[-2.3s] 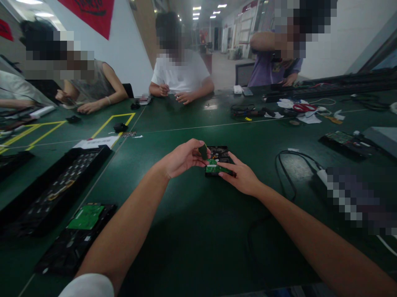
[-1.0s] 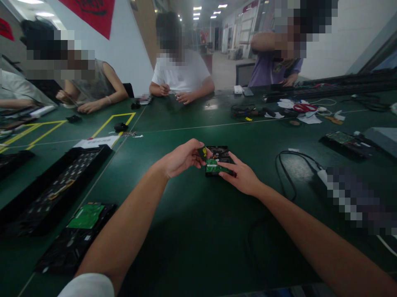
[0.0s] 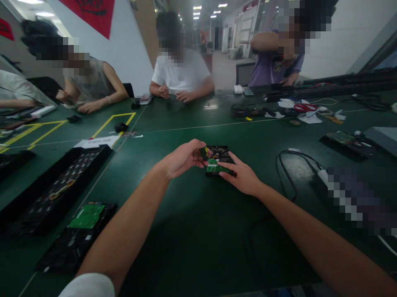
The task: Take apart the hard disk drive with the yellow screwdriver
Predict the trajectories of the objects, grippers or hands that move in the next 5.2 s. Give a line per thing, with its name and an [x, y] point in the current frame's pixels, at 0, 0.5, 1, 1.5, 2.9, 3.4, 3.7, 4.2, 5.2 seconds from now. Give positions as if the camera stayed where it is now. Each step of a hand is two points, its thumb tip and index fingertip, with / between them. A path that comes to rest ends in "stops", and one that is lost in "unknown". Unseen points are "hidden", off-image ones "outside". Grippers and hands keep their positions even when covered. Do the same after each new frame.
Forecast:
left hand: [206, 143]/[212, 153] [208, 143]/[211, 152] [211, 145]/[213, 152] [211, 142]/[214, 151] [208, 140]/[211, 149] [208, 139]/[207, 144] [206, 139]/[204, 138] [209, 142]/[210, 142] [208, 142]/[210, 142]

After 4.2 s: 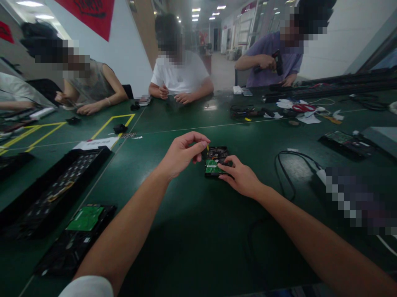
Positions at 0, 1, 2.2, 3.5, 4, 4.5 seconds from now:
right hand: [221, 175]/[217, 166] [222, 175]/[218, 168] [228, 175]/[221, 170] stops

